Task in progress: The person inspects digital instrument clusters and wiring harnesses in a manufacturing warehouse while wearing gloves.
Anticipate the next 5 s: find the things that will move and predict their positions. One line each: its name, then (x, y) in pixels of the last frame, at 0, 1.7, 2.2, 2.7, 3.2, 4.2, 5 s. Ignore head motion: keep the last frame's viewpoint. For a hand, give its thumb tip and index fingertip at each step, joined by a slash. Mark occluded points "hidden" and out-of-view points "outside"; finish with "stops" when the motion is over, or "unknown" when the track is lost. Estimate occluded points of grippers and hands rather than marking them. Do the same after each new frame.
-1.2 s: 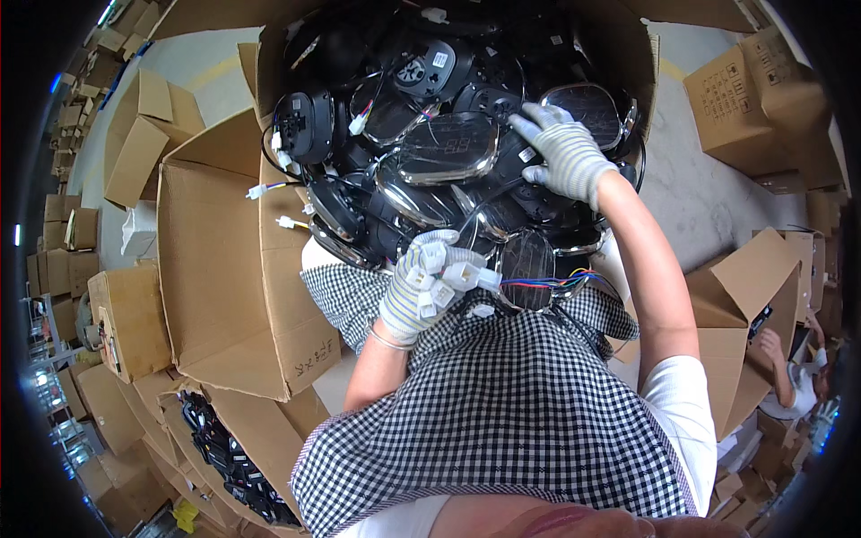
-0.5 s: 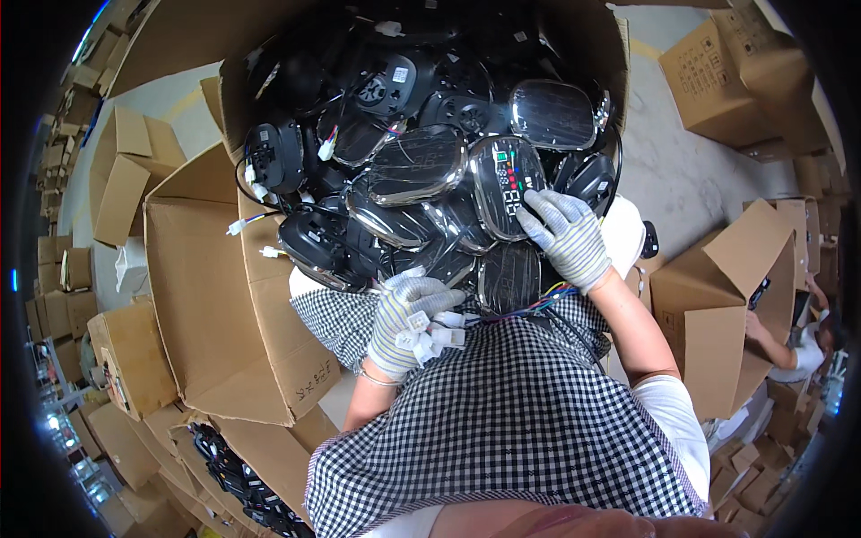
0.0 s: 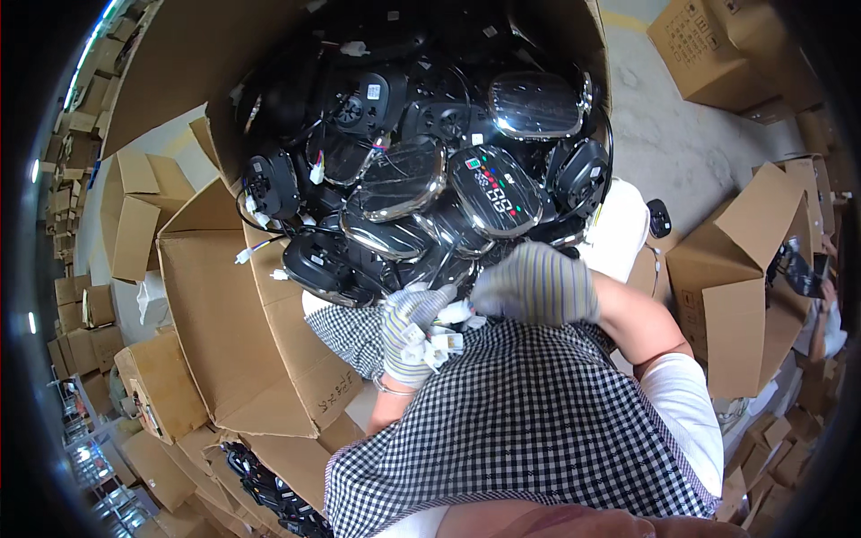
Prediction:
white test plug with coloured wires: (471, 308) (453, 260) (470, 319) (461, 184) (338, 110) (432, 269) (461, 300)
chrome-rimmed instrument cluster: (358, 102) (503, 180) (507, 198) hidden hidden hidden hidden
left hand: (450, 318)/(447, 291) (428, 283)/(424, 274) (442, 321)/(442, 313) (453, 318)/(447, 297) (384, 295)/(398, 264) (417, 276)/(420, 260) (452, 312)/(447, 299)
right hand: (486, 307)/(475, 306) (470, 265)/(470, 260) (480, 319)/(474, 311) (483, 199)/(447, 187) (349, 150)/(353, 134) (438, 267)/(454, 288) (473, 293)/(478, 323)

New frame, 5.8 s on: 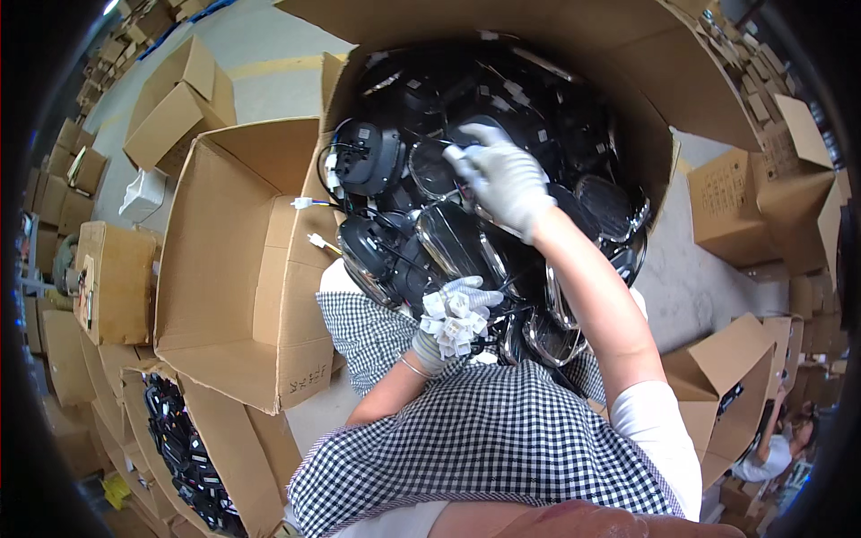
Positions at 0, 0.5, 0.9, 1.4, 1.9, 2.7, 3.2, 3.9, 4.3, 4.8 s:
white test plug with coloured wires: (455, 155) (518, 231) (523, 294) (538, 267) (535, 324) (451, 163) (488, 185) (493, 284) (525, 262) (505, 299)
bunch of wired instrument clusters: (484, 269) (477, 271) (492, 275) (485, 267) (490, 266) (477, 262) (474, 260) (501, 260) (486, 264) (490, 264)
chrome-rimmed instrument cluster: (480, 143) (538, 184) (553, 220) (550, 227) (553, 237) hidden hidden (533, 211) (546, 201) (547, 205)
chrome-rimmed instrument cluster: hidden hidden hidden hidden hidden hidden (443, 144) (454, 217) (461, 201) (462, 201)
left hand: (473, 306)/(479, 281) (452, 279)/(455, 252) (459, 250)/(452, 221) (482, 291)/(476, 279) (497, 336)/(496, 320) (490, 329)/(503, 320) (444, 274)/(439, 269) (445, 280)/(452, 256) (466, 271)/(476, 255) (482, 300)/(488, 291)
right hand: (462, 159)/(464, 155) (516, 245)/(511, 233) (534, 301)/(532, 297) (551, 280)/(542, 277) (566, 326)/(560, 320) (456, 166)/(471, 170) (495, 198)/(479, 214) (508, 305)/(492, 308) (536, 272)/(523, 285) (515, 303)/(523, 313)

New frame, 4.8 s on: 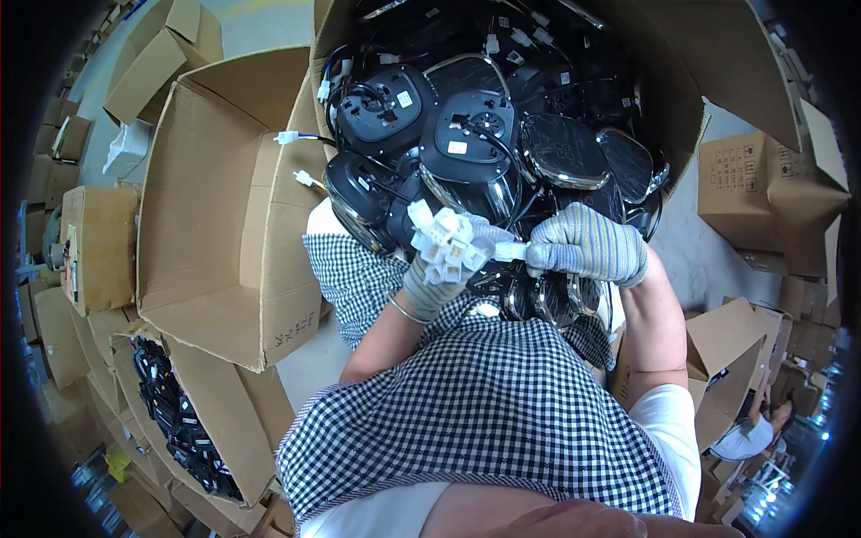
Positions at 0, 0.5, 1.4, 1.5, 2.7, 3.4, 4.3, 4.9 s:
white test plug with coloured wires: (517, 252) (504, 247) (505, 272) (502, 272) (558, 106) (542, 208) (527, 273) (600, 276)
bunch of wired instrument clusters: (498, 208) (492, 207) (495, 216) (495, 216) (511, 212) (486, 203) (520, 199) (548, 189)
chrome-rimmed instrument cluster: (471, 136) (469, 135) (499, 115) (498, 116) (498, 138) (488, 120) (499, 120) (510, 117)
chrome-rimmed instrument cluster: hidden hidden hidden hidden (589, 86) (560, 155) (605, 200) (612, 199)
left hand: (487, 248)/(493, 238) (487, 238)/(497, 234) (478, 265)/(498, 231) (467, 247)/(489, 225) (481, 236)/(484, 206) (461, 222)/(463, 205) (497, 280)/(516, 258) (488, 204)/(480, 202)
right hand: (529, 257)/(535, 268) (510, 241)/(513, 246) (569, 118)/(539, 96) (570, 120)/(538, 96) (573, 133)/(570, 123) (565, 228)/(549, 213) (544, 267)/(532, 297) (614, 292)/(591, 295)

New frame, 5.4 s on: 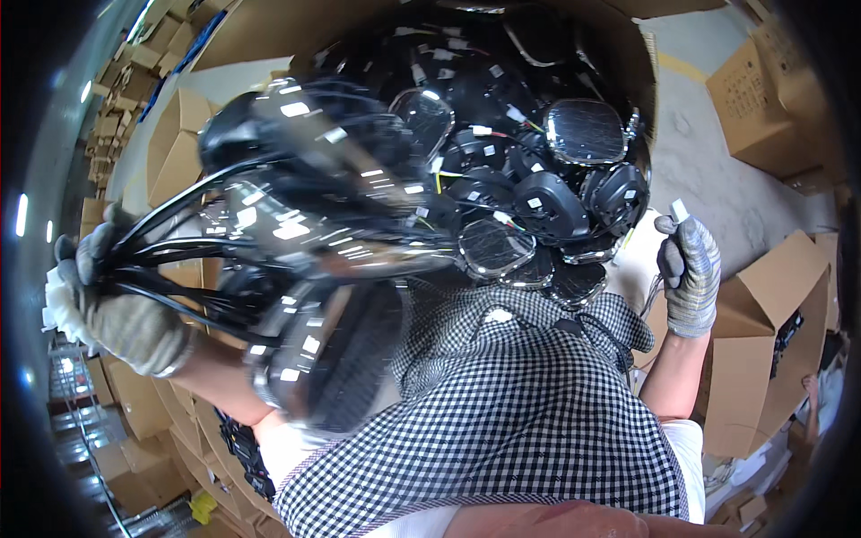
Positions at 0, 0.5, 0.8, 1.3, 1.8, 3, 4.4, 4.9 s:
white test plug with coloured wires: (678, 211) (613, 193) (566, 190) (492, 218) (485, 244) (509, 307) (507, 198) (485, 264)
bunch of wired instrument clusters: (309, 242) (232, 286) (296, 290) (282, 278) stops
bunch of wired instrument clusters: hidden hidden hidden hidden (457, 198) (501, 207) (484, 243) (484, 220)
left hand: (68, 267)/(78, 233) (204, 259)/(201, 252) (293, 300)/(293, 290) (297, 269)/(293, 260) (400, 206)/(424, 172) (505, 319)/(502, 304) (444, 325)/(454, 312) (409, 298)/(430, 252)
right hand: (690, 218)/(663, 226) (624, 200)/(605, 210) (572, 197)/(564, 213) (492, 216)/(508, 217) (497, 247)/(495, 243) (520, 302)/(522, 316) (513, 204)/(514, 206) (484, 292)/(480, 288)

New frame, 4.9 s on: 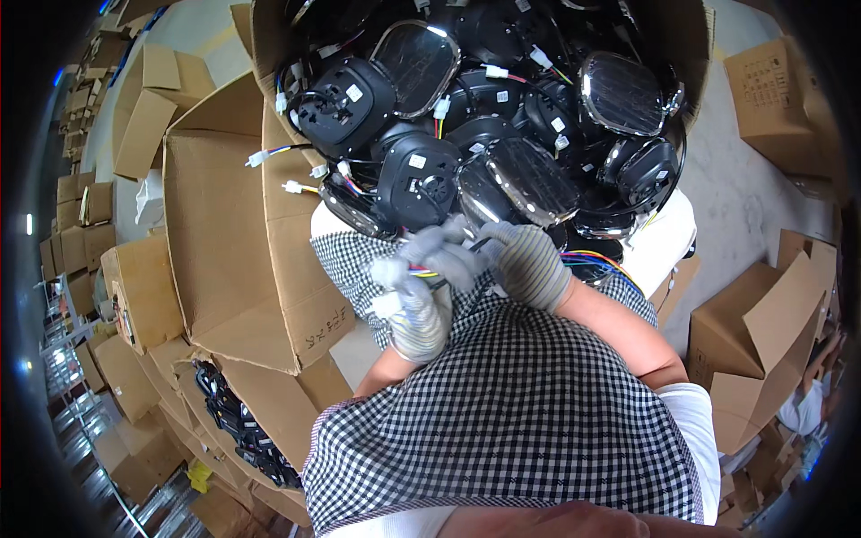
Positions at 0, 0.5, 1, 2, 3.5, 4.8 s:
white test plug with coloured wires: (490, 231) (481, 238) (486, 273) (587, 142) (484, 272) (551, 68)
left hand: (406, 292)/(431, 226) (462, 250)/(462, 224) (466, 283)/(469, 257) (449, 252)/(462, 216) (471, 272)/(476, 241) (457, 313)/(455, 274)
right hand: (486, 263)/(482, 259) (502, 245)/(499, 252) (509, 265)/(502, 272) (582, 150)/(582, 140) (498, 268)/(504, 291) (547, 92)/(540, 99)

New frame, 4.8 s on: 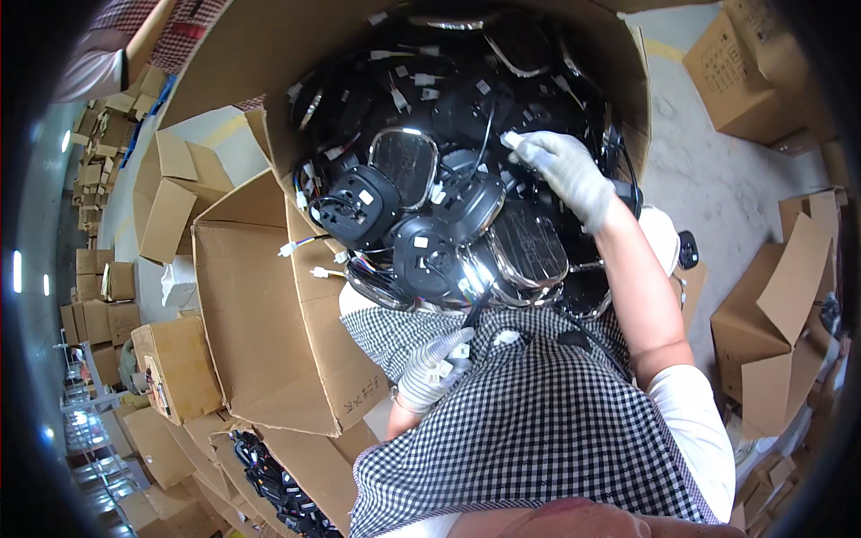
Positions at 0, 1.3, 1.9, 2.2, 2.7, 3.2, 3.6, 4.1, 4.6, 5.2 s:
white test plug with coloured wires: (511, 140) (411, 268) (477, 321) (478, 321) (492, 106) (462, 224) (467, 280) (483, 215) (495, 276) (494, 311)
bunch of wired instrument clusters: (509, 256) (451, 279) (469, 266) (471, 266) (479, 272) (458, 268) (436, 270) (433, 261) (448, 254) (452, 263)
chrome-rimmed instrument cluster: (471, 206) (424, 231) (421, 254) (424, 254) (417, 258) (408, 257) (410, 240) (409, 246) (417, 240) (419, 244)
chrome-rimmed instrument cluster: hidden (476, 148) (476, 148) (476, 148) (476, 148) (494, 153) (496, 195) (483, 112) (500, 219) (505, 228)
left hand: (474, 363)/(467, 330) (407, 305)/(411, 281) (472, 338)/(463, 333) (475, 342)/(467, 330) (456, 326)/(461, 310) (409, 294)/(411, 263) (407, 308)/(424, 269) (465, 357)/(486, 347) (448, 287)/(455, 281) (469, 316)/(474, 307)
right hand: (512, 162)/(508, 169) (429, 272)/(434, 276) (491, 313)/(487, 315) (496, 314)/(487, 313) (488, 110)/(500, 109) (475, 227)/(471, 220) (489, 279)/(482, 274) (478, 220)/(476, 193) (505, 279)/(500, 293) (525, 304)/(515, 300)

